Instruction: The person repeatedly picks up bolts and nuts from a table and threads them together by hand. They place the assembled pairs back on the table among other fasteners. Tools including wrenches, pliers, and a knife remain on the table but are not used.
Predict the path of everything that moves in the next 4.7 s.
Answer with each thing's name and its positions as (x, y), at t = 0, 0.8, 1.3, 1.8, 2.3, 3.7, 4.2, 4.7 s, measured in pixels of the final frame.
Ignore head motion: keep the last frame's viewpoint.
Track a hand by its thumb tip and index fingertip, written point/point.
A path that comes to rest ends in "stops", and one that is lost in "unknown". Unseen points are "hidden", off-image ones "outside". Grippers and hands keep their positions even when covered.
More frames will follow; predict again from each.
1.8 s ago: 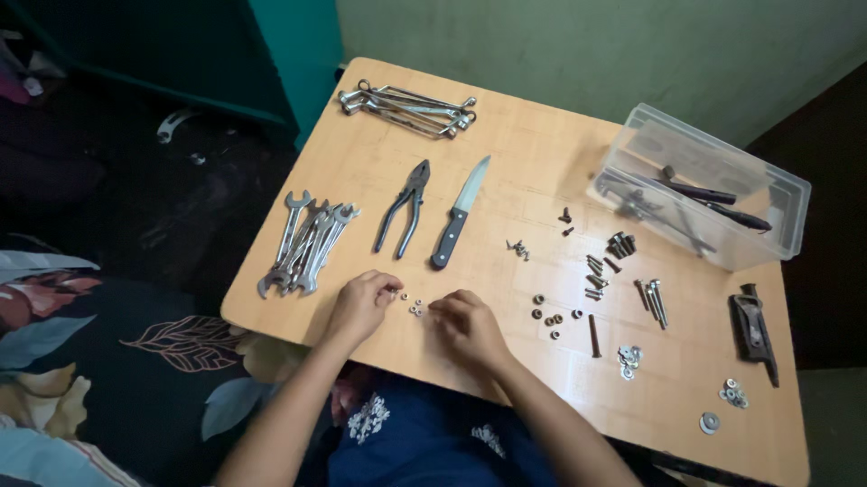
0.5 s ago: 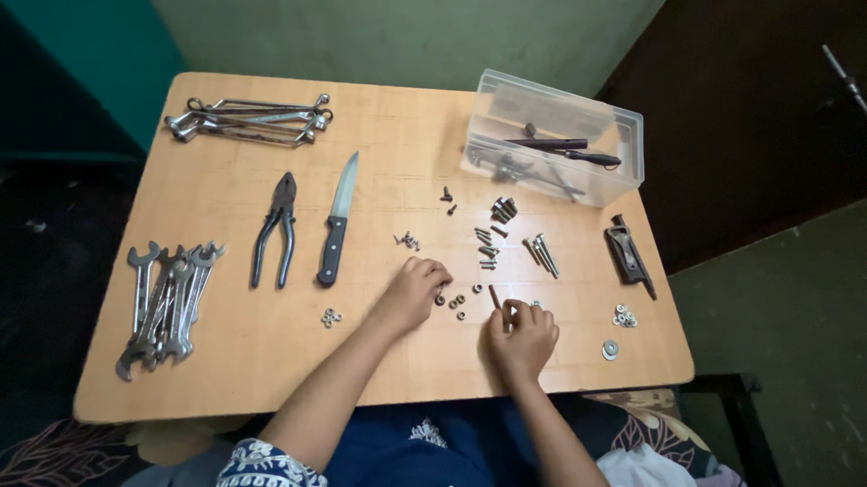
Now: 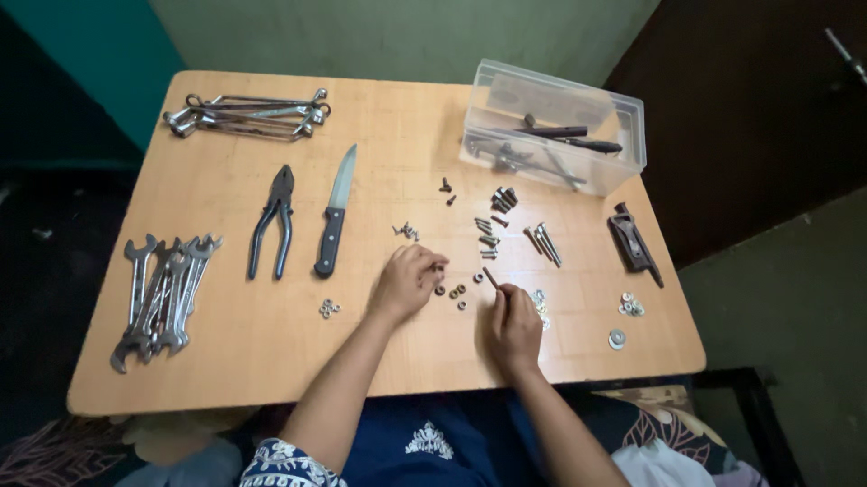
long rusty bolt: (493, 281) (476, 294) (476, 296) (492, 284) (508, 286) stops
dark hex nut: (438, 268) (457, 285) (461, 291) (437, 272) hidden hidden hidden hidden
bunch of hex nuts: (458, 291) (458, 291) (458, 291) (458, 291) (463, 293) hidden (414, 298) (414, 298)
left hand: (440, 274)/(443, 264) (454, 285)/(456, 277) (464, 298)/(468, 281) (432, 278)/(425, 269) (469, 300)/(456, 265) (436, 291)/(428, 284) (471, 264)/(481, 251) (482, 239)/(492, 229)
right hand: (500, 296)/(502, 291) (483, 305)/(488, 298) (483, 306)/(485, 298) (501, 297)/(503, 292) (514, 297)/(520, 294) (506, 297)/(512, 292) (561, 300)/(557, 292) (555, 294)/(555, 292)

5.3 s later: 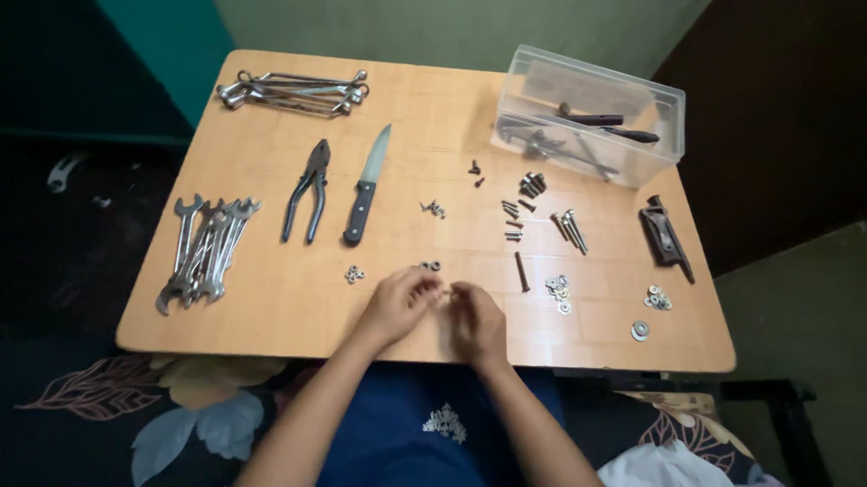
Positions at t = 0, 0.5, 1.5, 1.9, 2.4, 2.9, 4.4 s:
short steel bolt: (446, 288) (465, 270) (456, 275) (458, 276) (458, 279) (454, 277) (462, 276)
left hand: (432, 291)/(433, 283) (426, 293)/(416, 257) (444, 274)/(439, 266) (450, 271)/(447, 267) (449, 273)/(444, 268) (442, 278)/(453, 266) (458, 270)/(453, 269)
right hand: (457, 302)/(458, 288) (468, 277)/(468, 269) (460, 284)/(465, 276) (459, 285)/(464, 279) (457, 286)/(462, 281) (458, 284)/(459, 283) (462, 281)/(465, 281)

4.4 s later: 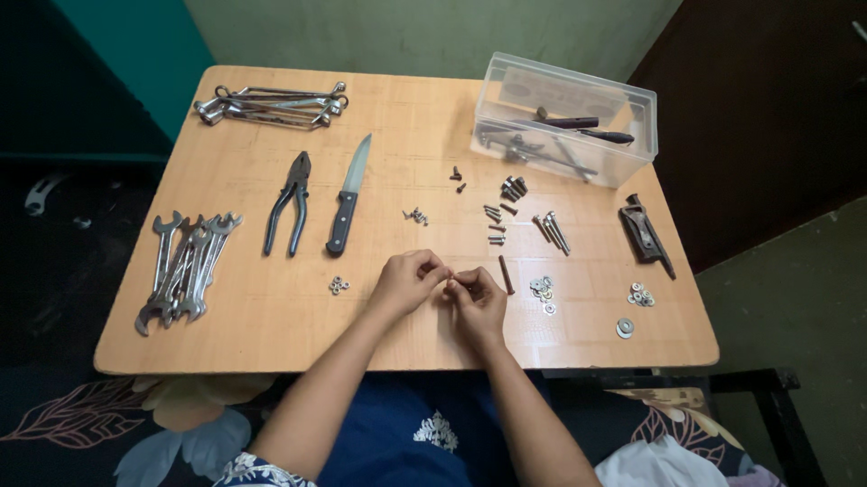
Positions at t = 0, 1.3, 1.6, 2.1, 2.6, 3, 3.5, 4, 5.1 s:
short steel bolt: (451, 277) (455, 277) (455, 279) (448, 287) (453, 302) (459, 291) (448, 288) (452, 295) (451, 305)
brownish hex nut: (448, 275) (449, 276) (448, 279) (438, 291) (443, 295) (448, 299) (446, 301) (444, 303) hidden
left hand: (447, 272)/(441, 271) (450, 276)/(445, 273) (446, 280)/(446, 273) (446, 293)/(451, 279) (446, 290)/(444, 309) (445, 299)/(453, 285) (439, 266)/(440, 281) (439, 293)/(446, 286) (447, 308)/(445, 299)
right hand: (451, 282)/(454, 283) (450, 281)/(457, 284) (451, 284)/(456, 285) (462, 288)/(446, 293) (459, 301)/(456, 309) (464, 294)/(459, 299) (449, 298)/(451, 292) (458, 297)/(451, 307) (457, 305)/(444, 317)

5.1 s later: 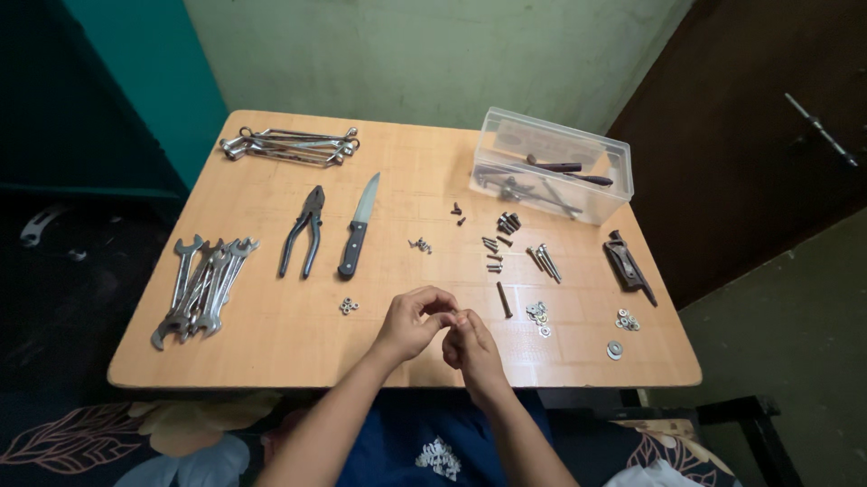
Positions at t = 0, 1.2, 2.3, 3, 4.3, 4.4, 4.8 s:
short steel bolt: (455, 315) (444, 316) (455, 249) stops
thin steel bolt: hidden hidden hidden (496, 249) (436, 298) stops
steel hex nut: hidden hidden hidden (406, 296) (424, 297) stops
left hand: (453, 316)/(451, 308) (443, 315)/(430, 317) (413, 282)/(408, 279) (393, 294)/(406, 279) (419, 299)/(421, 288) (425, 301)/(426, 291) (418, 291)/(416, 283)
right hand: (462, 314)/(449, 326) (448, 322)/(441, 323) (460, 253)/(454, 248) (507, 253)/(502, 248) (442, 308)/(440, 298) stops

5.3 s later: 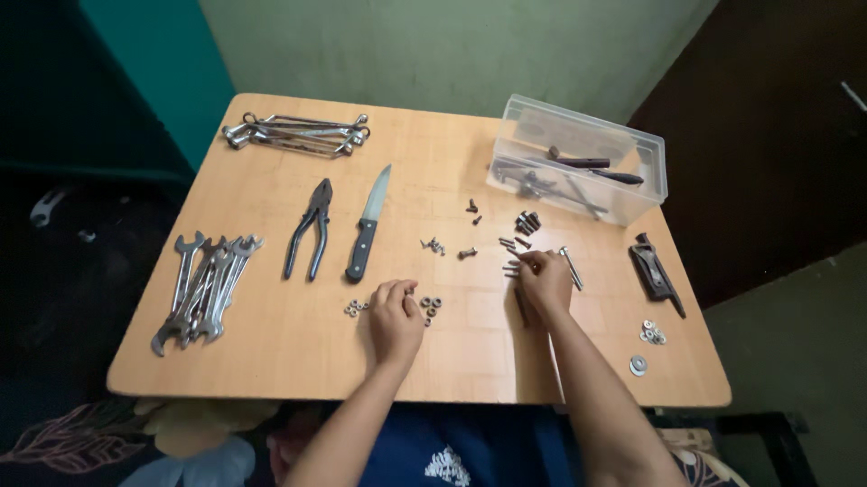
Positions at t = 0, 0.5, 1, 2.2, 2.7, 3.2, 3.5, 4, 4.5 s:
steel hex nut: (409, 291) (415, 290) (434, 300) (433, 301) (441, 303) (441, 305) (438, 304) hidden hidden
thin silver bolt: hidden (518, 240) (441, 302) (444, 306) (447, 306) (447, 306) (445, 308) (463, 295) (459, 299)
left hand: (408, 295)/(411, 285) (416, 290)/(416, 282) (432, 302)/(431, 294) (433, 308)/(427, 300) (442, 307)/(436, 300) (440, 308)/(439, 298) (431, 302)/(433, 294) (433, 322)/(430, 303) (439, 307)/(440, 297)
right hand: (522, 261)/(523, 257) (520, 248)/(522, 247) (449, 309)/(450, 303) (453, 312)/(454, 306) (451, 313)/(452, 306) (450, 313)/(452, 307) (450, 314)/(453, 310) (467, 303)/(470, 301) (463, 305)/(466, 301)

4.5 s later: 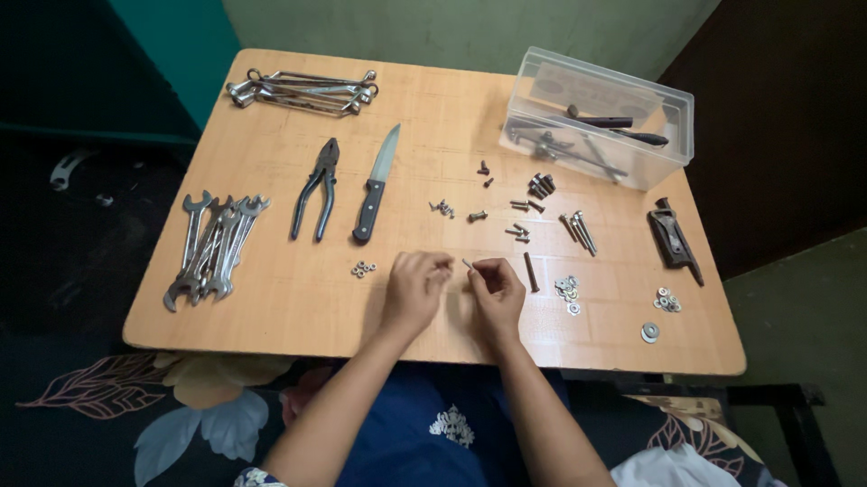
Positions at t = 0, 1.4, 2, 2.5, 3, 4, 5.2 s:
brass-tinted hex nut: (446, 268) (411, 255) (412, 254) (418, 270) (427, 268) stops
thick dark hex bolt: hidden (545, 192) (549, 179) (432, 273) (436, 269) stops
left hand: (446, 273)/(448, 263) (409, 261)/(411, 245) (410, 259)/(410, 243) (413, 260)/(417, 255) (419, 262)/(424, 264) (423, 267)/(421, 254) (412, 278)/(418, 252)
right hand: (472, 272)/(475, 268) (548, 201)/(543, 186) (543, 183)/(549, 177) (439, 283)/(436, 269) (435, 284)/(436, 271) (438, 281)/(437, 269) (442, 281)/(452, 271)

